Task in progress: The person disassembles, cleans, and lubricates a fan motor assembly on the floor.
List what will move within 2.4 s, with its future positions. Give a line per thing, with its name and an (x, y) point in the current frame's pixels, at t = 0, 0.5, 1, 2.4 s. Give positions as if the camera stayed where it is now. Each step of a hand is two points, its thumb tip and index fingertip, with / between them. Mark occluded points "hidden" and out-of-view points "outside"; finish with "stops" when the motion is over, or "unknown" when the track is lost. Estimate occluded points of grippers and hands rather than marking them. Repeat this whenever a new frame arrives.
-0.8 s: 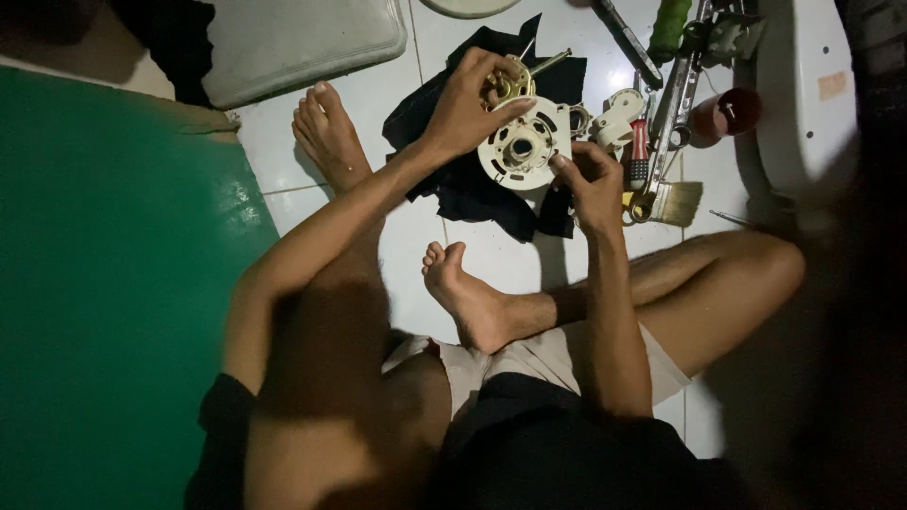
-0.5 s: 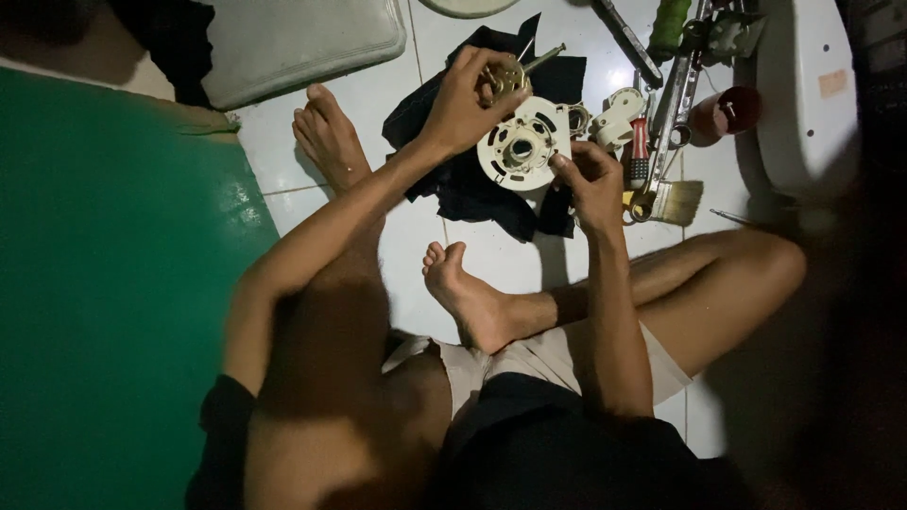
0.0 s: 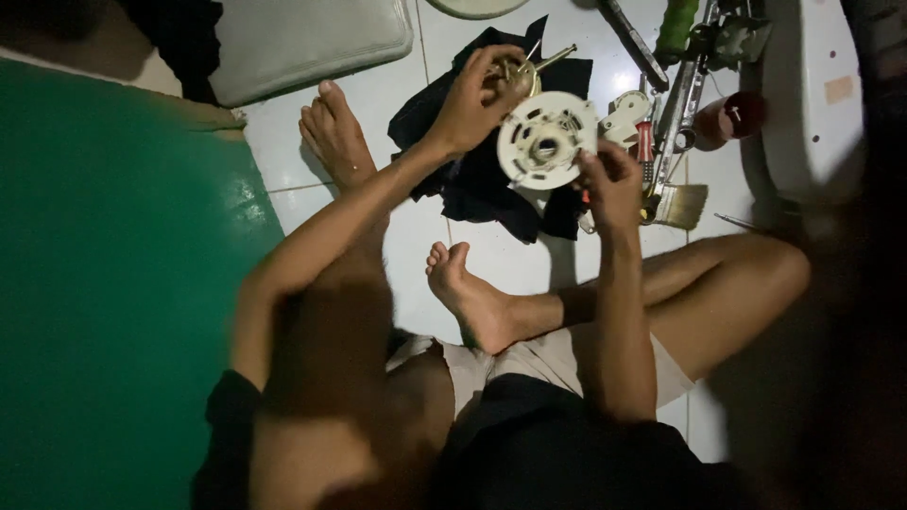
white round motor end cover: (547, 142) (530, 75) (532, 64) (519, 82)
left hand: (519, 93)/(519, 58) (494, 86)/(519, 88) (505, 112)/(509, 75) (491, 96)/(501, 54)
right hand: (579, 157)/(579, 149) (558, 92)/(559, 86) (562, 91)/(552, 91) (552, 100)/(546, 91)

